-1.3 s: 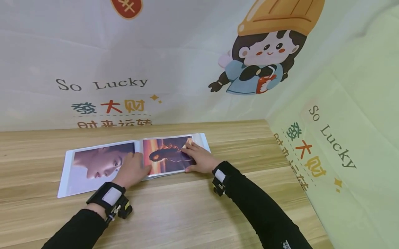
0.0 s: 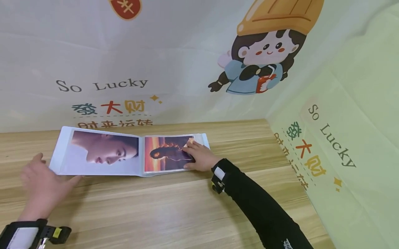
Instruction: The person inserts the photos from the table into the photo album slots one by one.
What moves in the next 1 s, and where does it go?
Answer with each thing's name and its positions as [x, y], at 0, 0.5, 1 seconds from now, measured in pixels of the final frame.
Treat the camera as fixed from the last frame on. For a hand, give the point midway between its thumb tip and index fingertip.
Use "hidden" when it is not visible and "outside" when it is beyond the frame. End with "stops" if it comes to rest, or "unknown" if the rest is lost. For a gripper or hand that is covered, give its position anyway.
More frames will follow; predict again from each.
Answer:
light blue photo album: [140, 156] [146, 152] [171, 145]
left hand: [71, 162] [118, 151] [155, 145]
right hand: [179, 154] [152, 151] [169, 126]

